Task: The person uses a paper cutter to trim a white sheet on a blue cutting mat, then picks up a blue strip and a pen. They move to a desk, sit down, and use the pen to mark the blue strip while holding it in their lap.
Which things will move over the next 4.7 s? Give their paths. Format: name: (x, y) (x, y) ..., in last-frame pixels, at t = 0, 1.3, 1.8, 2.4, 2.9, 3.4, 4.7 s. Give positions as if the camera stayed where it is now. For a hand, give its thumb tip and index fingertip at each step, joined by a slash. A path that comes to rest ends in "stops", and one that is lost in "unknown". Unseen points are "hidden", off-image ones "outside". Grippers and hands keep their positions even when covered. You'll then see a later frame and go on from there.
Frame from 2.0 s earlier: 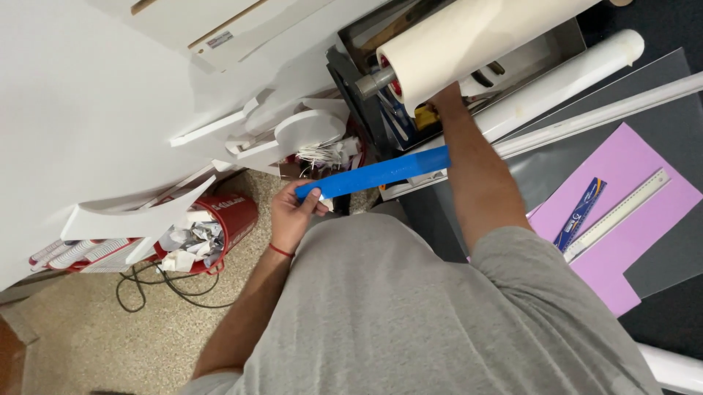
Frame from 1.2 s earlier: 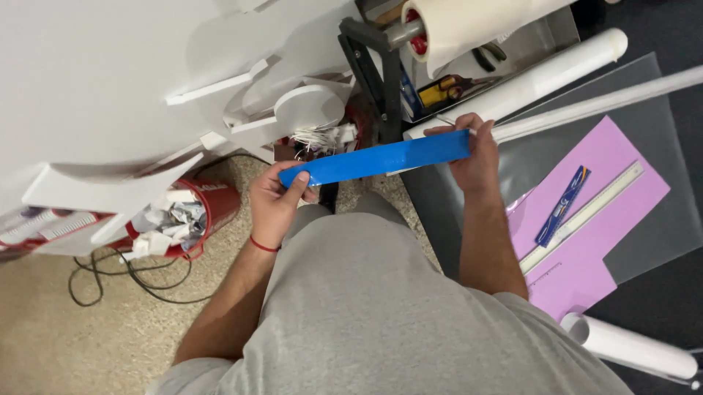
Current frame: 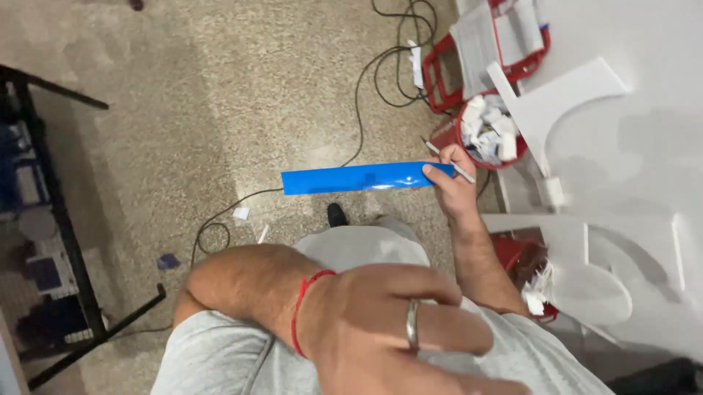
blue vinyl strip: (368, 177) outside outside outside outside outside outside
thin white pen: (450, 161) outside outside outside outside outside outside
left hand: outside/(513, 389) outside outside outside outside outside outside
right hand: (425, 168)/(446, 167) outside outside outside outside outside outside

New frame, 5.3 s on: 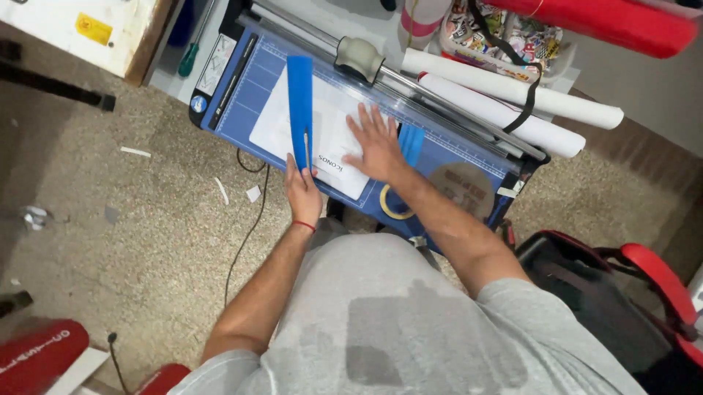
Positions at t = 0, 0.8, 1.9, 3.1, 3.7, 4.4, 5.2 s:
blue vinyl strip: (301, 115) (539, 232) (610, 278) (665, 317) (637, 285) (551, 262) (303, 202)
thin white pen: (306, 154) (499, 257) hidden (640, 314) (594, 304) (523, 287) hidden
dark gray laptop bag: (577, 300) (577, 300) (563, 306) (569, 313) (576, 335) (634, 377) (394, 124)
left hand: (305, 167)/(309, 163) (491, 258)/(487, 262) (590, 268)/(577, 268) (633, 312)/(620, 314) (599, 283)/(588, 285) (514, 293)/(512, 300) (333, 205)/(343, 209)
right hand: (345, 155)/(348, 118) (506, 317)/(520, 312) (588, 320)/(559, 322) (632, 328)/(620, 330) (635, 367)/(630, 381) outside (459, 224)/(446, 220)

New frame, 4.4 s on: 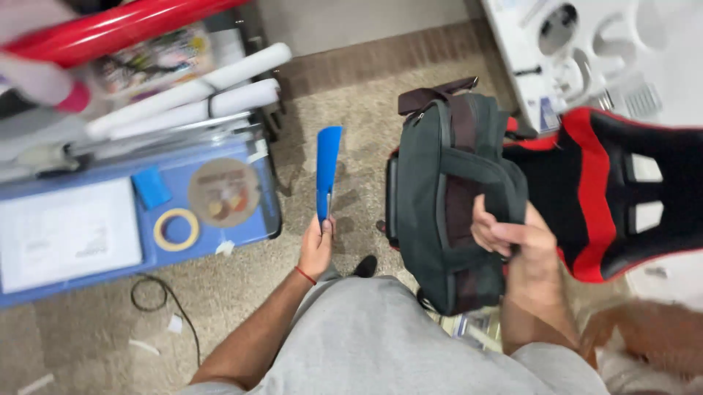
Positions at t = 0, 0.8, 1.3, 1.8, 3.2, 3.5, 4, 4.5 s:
blue vinyl strip: (326, 173) (3, 307) (5, 253) outside (437, 180) (460, 181) (466, 160) (492, 183)
thin white pen: (328, 208) hidden hidden hidden (417, 217) (433, 202) (433, 183) (464, 207)
dark gray laptop bag: (456, 200) outside outside outside (133, 204) stops
left hand: (324, 219)/(334, 226) (31, 287)/(58, 282) (38, 264)/(49, 256) (8, 281)/(30, 273) (405, 234)/(410, 228) (425, 206)/(424, 206) (426, 186)/(426, 192) (454, 214)/(452, 219)
right hand: (489, 233)/(489, 228) outside outside outside (403, 216)/(405, 232) (415, 193)/(421, 205) (506, 193)/(515, 182) outside

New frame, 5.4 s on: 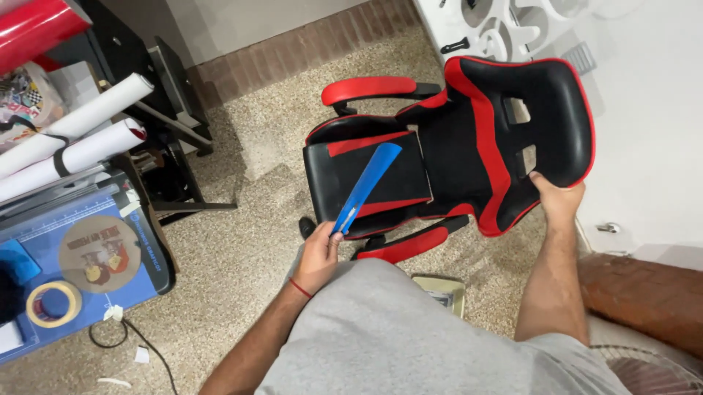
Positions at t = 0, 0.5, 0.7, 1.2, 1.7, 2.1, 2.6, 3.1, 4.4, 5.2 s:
blue vinyl strip: (368, 184) (332, 143) (336, 127) (343, 76) (306, 29) outside outside outside outside outside
thin white pen: (347, 221) (311, 177) (318, 164) (334, 118) (301, 70) (246, 15) outside outside outside outside
red and black gaming chair: (456, 157) (443, 129) (434, 112) (402, 62) (378, 15) outside outside outside outside outside
left hand: (338, 233)/(344, 234) (300, 190)/(307, 193) (307, 176)/(313, 176) (330, 131)/(334, 130) (296, 84)/(302, 84) (239, 30)/(246, 30) outside outside outside outside
right hand: (533, 171)/(547, 168) (515, 129)/(531, 126) (502, 115)/(518, 107) (459, 56)/(486, 30) outside outside outside outside outside outside

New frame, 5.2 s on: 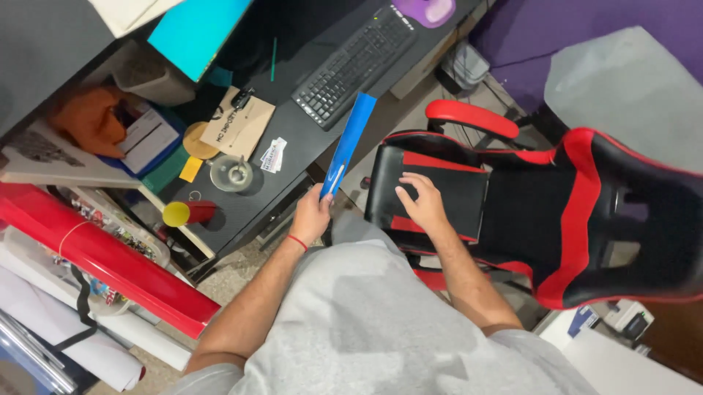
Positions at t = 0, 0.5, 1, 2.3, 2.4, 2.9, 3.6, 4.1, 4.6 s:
blue vinyl strip: (347, 145) (323, 124) (333, 136) (347, 119) (343, 119) (351, 127) (341, 101) (330, 75) (387, 65)
thin white pen: (336, 181) (312, 155) hidden (349, 145) (344, 144) (343, 138) (341, 130) (328, 106) (372, 84)
red and black gaming chair: (522, 214) (514, 146) (471, 128) (524, 115) (515, 110) (560, 247) stops
black keyboard: (354, 66) (354, 66) (354, 66) (354, 66) (354, 66) (354, 66) (351, 73) (341, 55) (355, 51)
left hand: (329, 195)/(331, 193) (305, 168)/(307, 165) (313, 162)/(311, 152) (349, 153)/(348, 154) (344, 150)/(341, 152) (340, 155)/(339, 149) (341, 136)/(340, 136) (331, 118)/(330, 120) (363, 93)/(363, 88)
right hand: (398, 189)/(400, 181) (421, 129)/(423, 109) (461, 119)/(465, 99) (472, 106)/(480, 93) (465, 106)/(472, 97) (410, 61)/(415, 38) (403, 63)/(412, 13) (391, 43)/(401, 3) (509, 89)/(516, 90)

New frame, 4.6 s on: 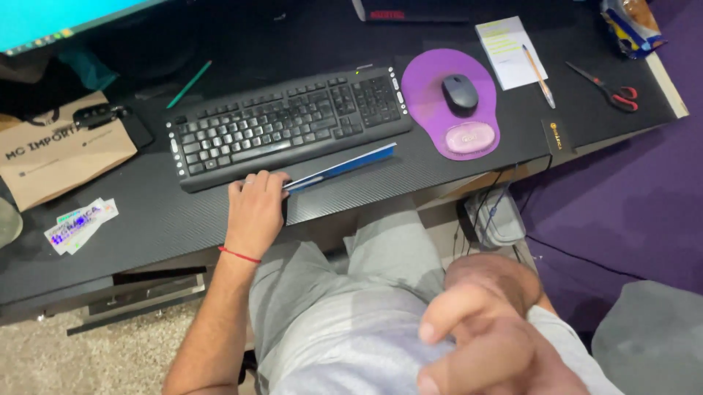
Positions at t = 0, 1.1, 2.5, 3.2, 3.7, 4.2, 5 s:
blue vinyl strip: (341, 168) (332, 156) outside outside outside outside outside
thin white pen: (303, 182) (303, 169) outside outside outside outside outside
left hand: (281, 188)/(284, 181) (287, 180)/(285, 168) outside outside outside outside outside
right hand: outside (324, 186)/(320, 172) outside outside outside outside outside

